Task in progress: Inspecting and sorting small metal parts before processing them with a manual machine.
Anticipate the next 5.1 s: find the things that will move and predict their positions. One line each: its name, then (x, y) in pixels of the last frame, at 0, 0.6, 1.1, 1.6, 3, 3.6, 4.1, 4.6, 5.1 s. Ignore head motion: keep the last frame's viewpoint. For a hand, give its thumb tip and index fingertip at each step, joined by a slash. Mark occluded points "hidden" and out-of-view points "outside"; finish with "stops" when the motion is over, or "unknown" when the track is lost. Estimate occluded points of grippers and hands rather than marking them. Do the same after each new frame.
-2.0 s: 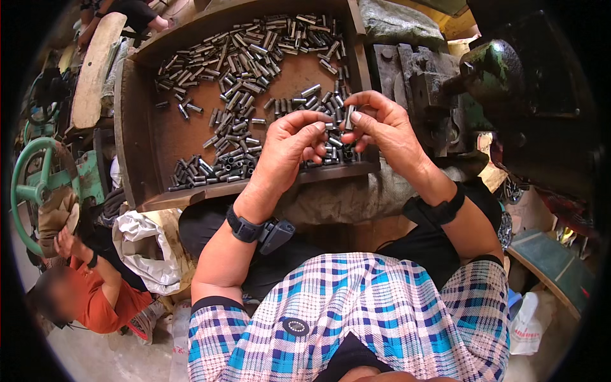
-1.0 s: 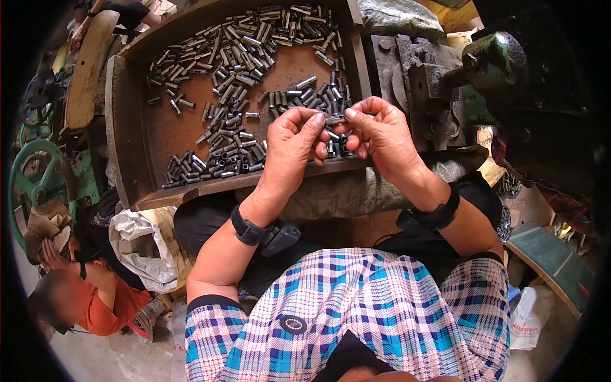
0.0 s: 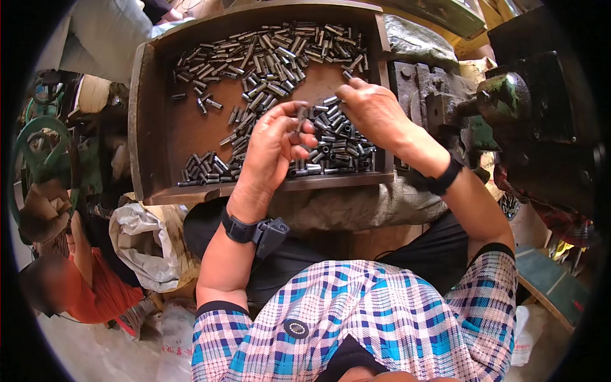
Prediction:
dark hollow metal sleeve: (302, 117) hidden hidden (334, 126) (337, 127) (341, 136) (334, 132) (358, 141) (361, 135)
small silver metal tube: hidden hidden hidden (367, 133) (365, 133) (368, 140) (361, 137) (346, 162) (351, 159)
left hand: (296, 120)/(306, 107) (292, 129)/(299, 123) (316, 131)/(310, 125) (346, 132)/(347, 130) (351, 130)/(353, 127) (356, 138)/(358, 136) (353, 134)/(355, 133) (354, 125)/(357, 135) (355, 119)/(360, 136)
right hand: (349, 104)/(348, 98) (345, 103)/(353, 94) (365, 144)/(365, 136) (377, 125)/(378, 124) (380, 123)/(375, 134) (381, 127)/(378, 135) (374, 130)/(370, 144) (359, 156)/(357, 170) (361, 153)/(362, 171)

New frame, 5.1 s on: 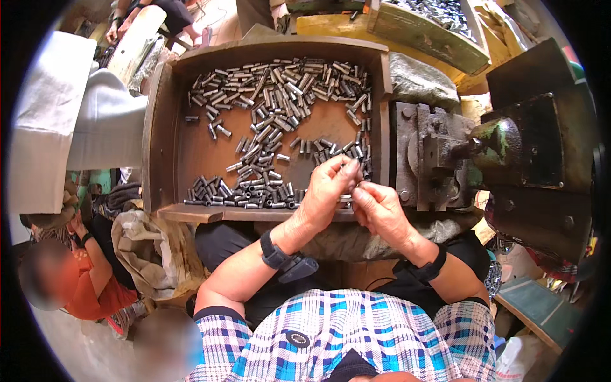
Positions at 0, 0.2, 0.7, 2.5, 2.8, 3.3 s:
dark hollow metal sleeve: (357, 176) (354, 175) (339, 160) hidden hidden (384, 139)
small silver metal tube: (347, 198) (340, 208) hidden hidden (346, 160) (406, 146)
green press handwheel: (590, 156) (590, 156) (590, 156) (590, 156) (586, 182) (588, 182)
left hand: (353, 161)/(356, 176) (350, 161)/(354, 177) (350, 157)/(352, 168) (350, 159)/(350, 157) (344, 161)/(345, 159) (395, 146)/(396, 141)
right hand: (356, 192)/(356, 209) (349, 201)/(353, 218) (346, 196)/(347, 212) (480, 261)/(493, 250) unknown

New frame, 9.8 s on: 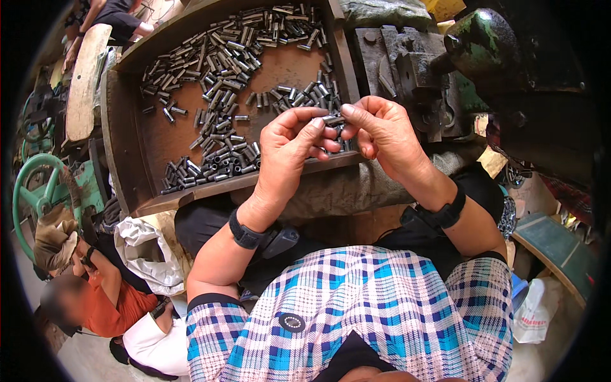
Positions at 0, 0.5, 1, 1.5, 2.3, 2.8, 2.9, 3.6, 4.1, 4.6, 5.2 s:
small silver metal tube: (333, 119) (333, 128) (339, 169) hidden hidden hidden hidden hidden hidden hidden hidden
dark hollow metal sleeve: hidden hidden hidden (256, 106) hidden hidden hidden hidden (287, 122) (292, 115) (287, 114)
left hand: (318, 120)/(325, 114) (314, 127)/(324, 120) (342, 180)/(344, 154) (255, 107)/(261, 93) (295, 133)/(288, 127) (291, 129)/(278, 122) (283, 128)/(268, 122) (295, 120)/(284, 118) (305, 122)/(302, 115) (300, 119)/(306, 115) (296, 116)/(302, 112)
right hand: (351, 106)/(351, 118) (349, 118)/(354, 129) (347, 159)/(356, 161) (387, 98)/(386, 85) (321, 48)/(317, 42) (323, 72)/(320, 68) (319, 84)/(317, 79) (324, 127)/(321, 119) (330, 117)/(328, 119) (334, 106)/(327, 111) (333, 110)/(331, 121)

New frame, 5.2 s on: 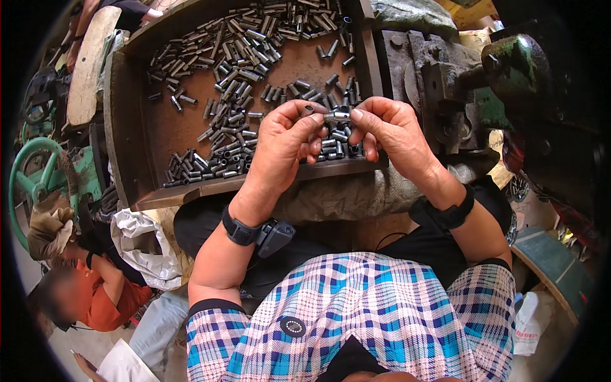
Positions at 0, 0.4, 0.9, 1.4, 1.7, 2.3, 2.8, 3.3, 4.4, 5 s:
small silver metal tube: (338, 117) (340, 120) (341, 123) (340, 125) (342, 124) (341, 126) (345, 124) (346, 124) (344, 123) (351, 119)
left hand: (318, 115)/(323, 111) (321, 118)/(324, 114) (324, 117)/(327, 115) (323, 117)/(326, 116) (325, 118)/(327, 116) (325, 122)/(328, 118) (321, 123)/(325, 117) (324, 126)/(326, 117) (321, 122)/(326, 118) (322, 121)/(327, 116)
right hand: (357, 112)/(352, 123) (359, 112)/(356, 127) (358, 114)/(355, 130) (360, 118)/(355, 126) (359, 119)/(354, 125) (360, 122)/(353, 125) stops

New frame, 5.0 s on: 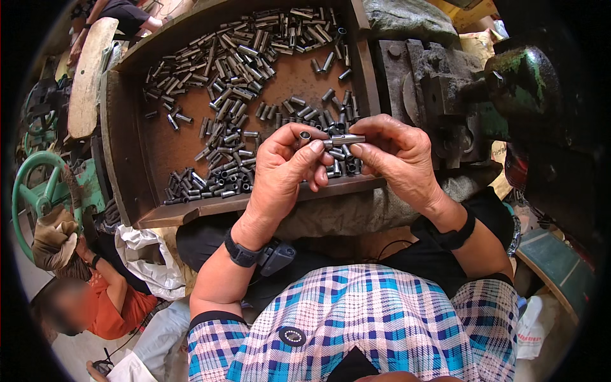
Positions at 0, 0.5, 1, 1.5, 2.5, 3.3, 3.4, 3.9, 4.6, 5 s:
dark hollow metal sleeve: (304, 139) (302, 140) (305, 141) (308, 143) (313, 157) (322, 157) (319, 144) (321, 105) (325, 132) (319, 137)
small silver metal tube: (346, 139) (344, 143) (340, 145) (341, 146) (348, 154) (355, 155) (350, 149) (332, 163) (319, 192) (324, 188)
left hand: (316, 142)/(322, 136) (314, 143)/(320, 138) (320, 145)/(322, 138) (324, 148)/(325, 142) (332, 161)/(335, 152) (341, 158)/(346, 151) (336, 148)/(342, 143) (314, 116)/(329, 125) (321, 131)/(331, 143) (334, 136)/(340, 144)
right hand: (357, 147)/(352, 133) (356, 146)/(349, 139) (360, 142)/(352, 141) (362, 142)/(355, 143) (367, 148)/(361, 151) (369, 151)/(365, 154) (363, 146)/(360, 151) (353, 154)/(352, 168) (332, 187)/(328, 193) (335, 183)/(334, 194)

